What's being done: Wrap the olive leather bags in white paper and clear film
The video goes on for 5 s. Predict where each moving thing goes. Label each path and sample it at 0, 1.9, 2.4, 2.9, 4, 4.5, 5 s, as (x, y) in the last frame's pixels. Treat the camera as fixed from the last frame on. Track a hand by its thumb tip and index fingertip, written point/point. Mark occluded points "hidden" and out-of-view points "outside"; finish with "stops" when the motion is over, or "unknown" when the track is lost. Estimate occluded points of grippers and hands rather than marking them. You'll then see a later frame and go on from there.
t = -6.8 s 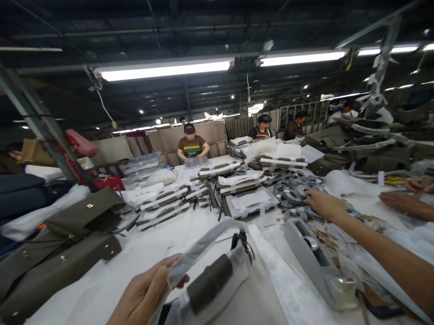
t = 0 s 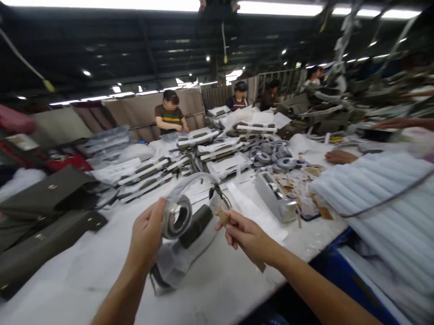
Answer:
olive leather bag with wrapped handle: (189, 239) hidden hidden (205, 234) (194, 256) (188, 259) (189, 258)
coiled strap in clear film: (176, 217) hidden hidden (189, 234) (176, 246) (177, 246) (173, 251)
brown and white paper strip: (234, 230) hidden hidden (204, 238) (198, 251) (200, 258) (174, 230)

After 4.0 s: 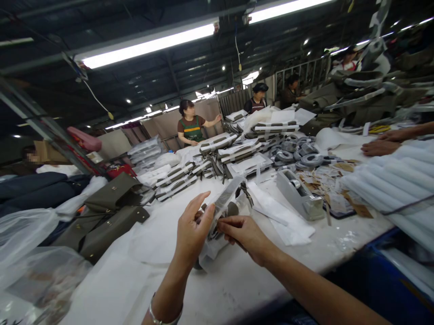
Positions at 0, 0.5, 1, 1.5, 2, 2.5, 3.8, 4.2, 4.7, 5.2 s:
olive leather bag with wrapped handle: (220, 230) (217, 230) (217, 229) (218, 226) (223, 219) (222, 223) (225, 223) (226, 220) (225, 222) (223, 218)
coiled strap in clear film: (207, 221) (208, 221) (205, 224) (205, 225) (205, 225) (205, 226) (207, 208) (209, 210) stops
brown and white paper strip: (224, 227) (225, 229) (205, 208) (222, 230) (214, 213) (207, 216) (209, 216) (212, 215) (209, 216) (216, 214)
left hand: (210, 206)/(209, 195) (213, 208)/(191, 184) (211, 212)/(212, 206) (210, 213)/(210, 210) (214, 217)/(213, 212) (208, 216)/(213, 214) (213, 216)/(204, 207) (214, 216)/(205, 207) (212, 216)/(203, 207) (218, 218)/(211, 207)
right hand: (218, 224)/(216, 230) (222, 206)/(214, 216) (215, 214)/(208, 216) (221, 227)/(212, 212) (220, 216)/(215, 212) (214, 217)/(212, 210) (274, 193)/(272, 186) (312, 187)/(310, 195) (321, 213)/(323, 217) (230, 222)/(231, 227)

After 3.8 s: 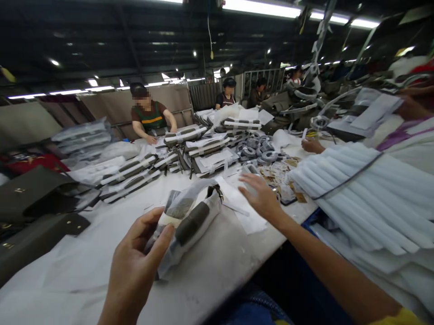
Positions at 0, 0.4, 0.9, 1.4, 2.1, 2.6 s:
coiled strap in clear film: (166, 212) (168, 215) (168, 213) (171, 214) (169, 219) (169, 222)
brown and white paper strip: (168, 221) (171, 221) (169, 222) (178, 217) (182, 225) (180, 224)
left hand: (173, 222)/(162, 210) (174, 222)/(164, 211) (172, 222)/(161, 210) (179, 222)/(172, 209) (180, 232)/(174, 220) (181, 231)/(175, 217)
right hand: (240, 188)/(238, 181) (270, 180)/(268, 187) (276, 203)/(276, 205) (192, 228)/(194, 233) (190, 225)/(194, 238) (187, 224)/(188, 220)

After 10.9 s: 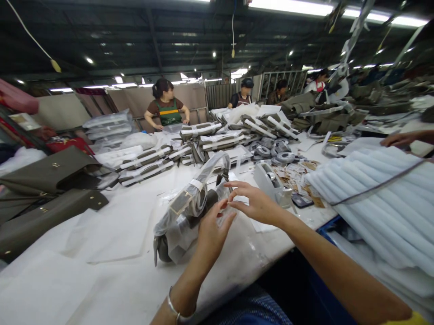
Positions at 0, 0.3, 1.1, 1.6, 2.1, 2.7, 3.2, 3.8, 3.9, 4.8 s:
olive leather bag with wrapped handle: (186, 221) (186, 221) (186, 221) (186, 221) (186, 221) (186, 221) (186, 221) (188, 217) (188, 217) (179, 235)
brown hang tag with string: (224, 217) (233, 226) (227, 204) (218, 209) (216, 230) (221, 233) (183, 209) hidden hidden (177, 215)
left hand: (232, 213)/(229, 202) (229, 205)/(231, 202) (221, 213)/(219, 200) (224, 205)/(224, 194) (237, 213)/(237, 200) (229, 204)/(231, 190) (175, 205)/(179, 193) (171, 228)/(180, 221) (172, 228)/(177, 223) (151, 221)/(169, 202)
right hand: (231, 202)/(231, 204) (236, 211)/(232, 200) (248, 221)/(243, 206) (257, 222)/(236, 222) (233, 226)/(235, 205) (233, 234)/(229, 204) (206, 229)/(204, 237) (175, 222)/(173, 224) (176, 222)/(174, 223) (172, 224)/(160, 216)

